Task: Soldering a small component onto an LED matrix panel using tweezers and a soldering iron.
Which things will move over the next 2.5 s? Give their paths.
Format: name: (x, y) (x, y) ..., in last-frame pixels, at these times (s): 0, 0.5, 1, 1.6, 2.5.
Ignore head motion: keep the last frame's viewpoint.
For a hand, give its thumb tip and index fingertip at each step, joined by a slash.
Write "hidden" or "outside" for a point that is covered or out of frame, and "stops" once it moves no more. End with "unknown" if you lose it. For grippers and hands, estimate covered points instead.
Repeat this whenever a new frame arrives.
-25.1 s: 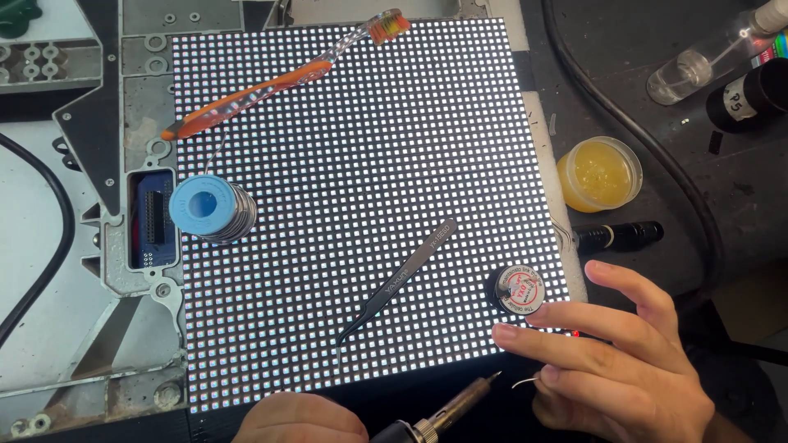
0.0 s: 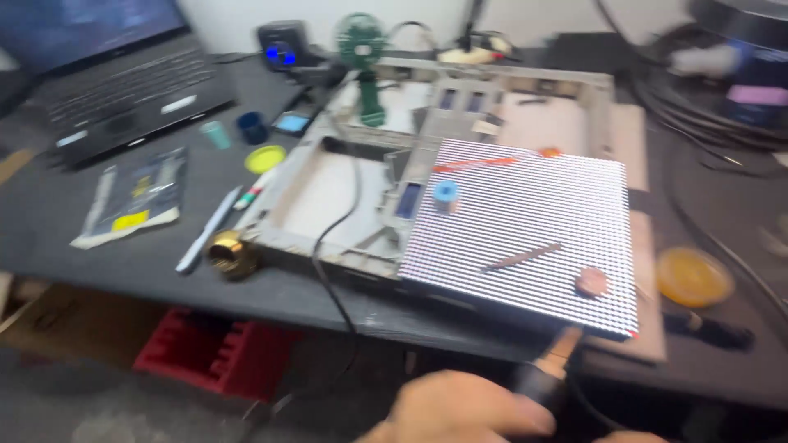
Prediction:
soldering iron with black handle: (539, 380) outside outside outside (772, 373)
black curved tweezers: (523, 256) (523, 256) (523, 256) (513, 244) (536, 281)
right hand: (628, 406)/(613, 423) outside outside outside outside/(766, 410)

